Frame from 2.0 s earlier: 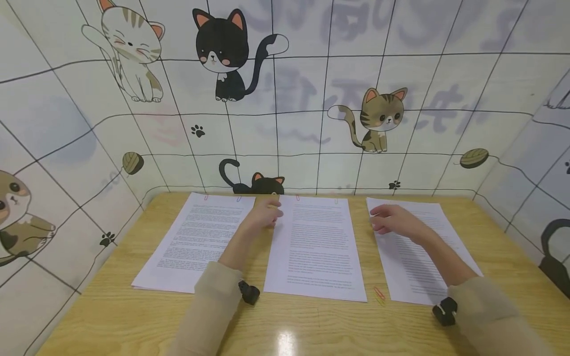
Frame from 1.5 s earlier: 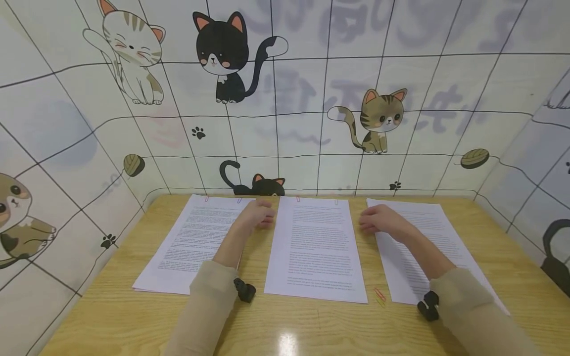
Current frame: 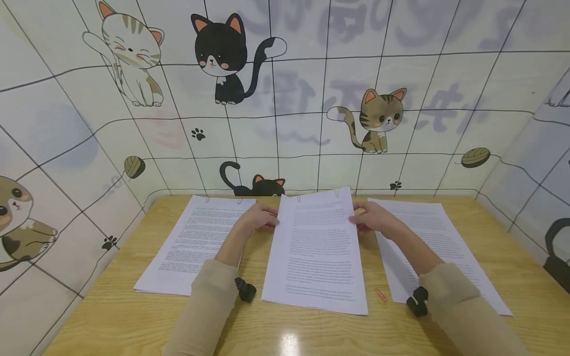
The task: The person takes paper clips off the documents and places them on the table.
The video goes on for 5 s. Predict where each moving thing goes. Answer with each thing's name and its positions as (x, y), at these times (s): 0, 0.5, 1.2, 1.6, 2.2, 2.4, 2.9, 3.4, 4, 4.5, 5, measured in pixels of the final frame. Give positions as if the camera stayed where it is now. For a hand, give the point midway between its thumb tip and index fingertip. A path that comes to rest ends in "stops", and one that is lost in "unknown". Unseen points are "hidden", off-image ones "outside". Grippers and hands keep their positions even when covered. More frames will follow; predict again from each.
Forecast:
printed paper document: (315, 249) (320, 246) (323, 246) (325, 248) (316, 260) (315, 261) (309, 267) (304, 271) (303, 273) (304, 274) (308, 274)
yellow paper clip: (337, 194) (343, 186) (346, 182) (355, 179) (355, 187) (355, 189) (352, 193) (352, 204) (353, 208) stops
pink paper clip: (299, 199) (297, 187) (298, 181) (299, 178) (291, 183) (290, 186) (286, 192) (287, 197) stops
left hand: (283, 219) (284, 217) (289, 213) (290, 212) (281, 223) (280, 224) (275, 228) (274, 231) stops
right hand: (353, 217) (356, 213) (361, 210) (365, 213) (360, 220) (360, 221) (368, 210) (366, 203) (363, 206) (364, 205) (366, 201)

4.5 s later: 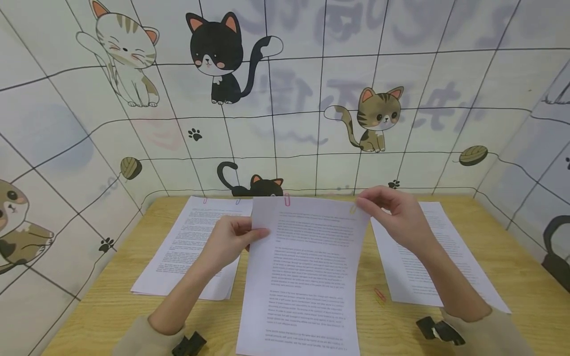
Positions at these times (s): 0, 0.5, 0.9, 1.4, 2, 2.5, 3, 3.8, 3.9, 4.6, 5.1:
yellow paper clip: (354, 208) (355, 206) (369, 192) (379, 189) (379, 206) (381, 232) (381, 254) (376, 282) (376, 283) (379, 292) (381, 294)
right hand: (362, 204) (364, 201) (377, 191) (388, 186) (384, 204) (383, 229) (383, 252) (378, 279) (378, 280) (382, 289) (385, 266)

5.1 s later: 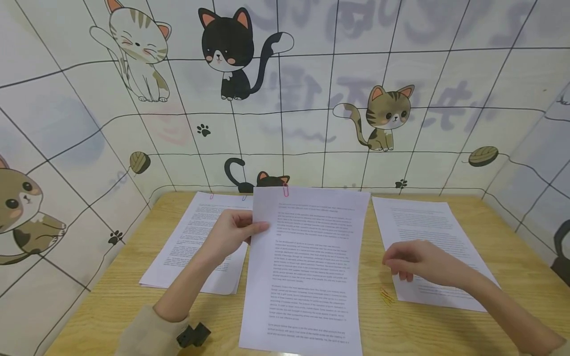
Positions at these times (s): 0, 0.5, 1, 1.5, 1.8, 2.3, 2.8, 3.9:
right hand: (391, 265) (388, 244) (382, 224) (375, 205) (367, 199) (359, 192) (337, 187) (300, 193)

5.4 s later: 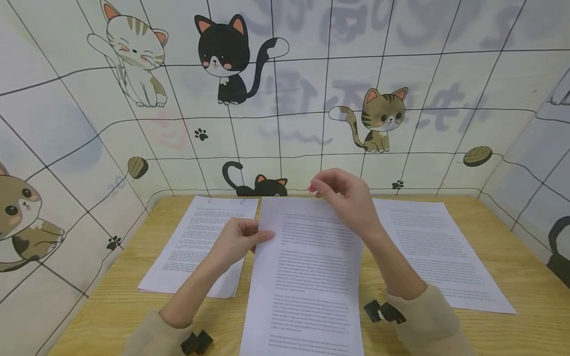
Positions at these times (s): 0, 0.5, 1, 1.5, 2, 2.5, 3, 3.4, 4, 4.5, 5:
pink paper clip: (312, 190) (334, 193) (353, 202) (369, 219) (382, 241) (383, 268) (379, 288) (377, 297) (381, 303) stops
right hand: (317, 184) (337, 187) (356, 197) (372, 217) (384, 241) (383, 266) (382, 286) (380, 296) (378, 275) (375, 244) (369, 242)

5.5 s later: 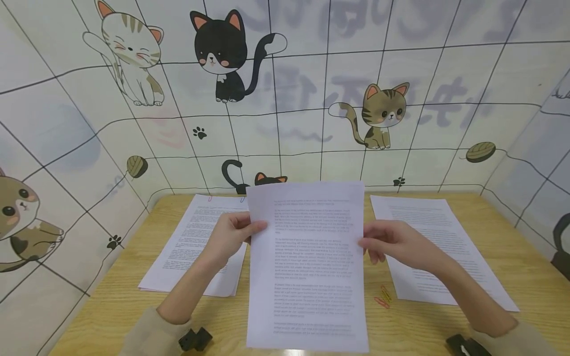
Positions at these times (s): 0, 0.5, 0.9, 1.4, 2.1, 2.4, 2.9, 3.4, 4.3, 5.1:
printed paper document: (307, 264) (314, 256) (319, 239) (317, 228) (317, 224) (315, 228) (311, 234) (311, 239) stops
left hand: (271, 224) (273, 223) (273, 227) (275, 218) (279, 209) (279, 212) (278, 216) (277, 223) (275, 222) (258, 217)
right hand: (364, 246) (366, 237) (371, 223) (362, 206) (358, 204) (354, 209) (351, 218) (350, 222) (352, 220) (333, 209)

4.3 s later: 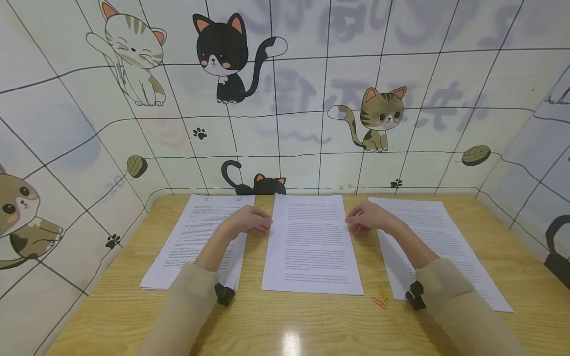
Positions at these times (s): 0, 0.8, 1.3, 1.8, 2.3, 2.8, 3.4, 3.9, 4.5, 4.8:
printed paper document: (201, 240) (201, 240) (201, 240) (201, 240) (201, 240) (206, 240) (204, 245) (205, 248) (211, 245) (214, 244)
left hand: (274, 223) (258, 217) (235, 216) (215, 219) (196, 220) (182, 226) (180, 231) (181, 231) (182, 227) (188, 226)
right hand: (350, 221) (332, 210) (305, 210) (281, 218) (266, 222) (253, 232) (253, 233) (248, 231) (251, 224) (254, 223)

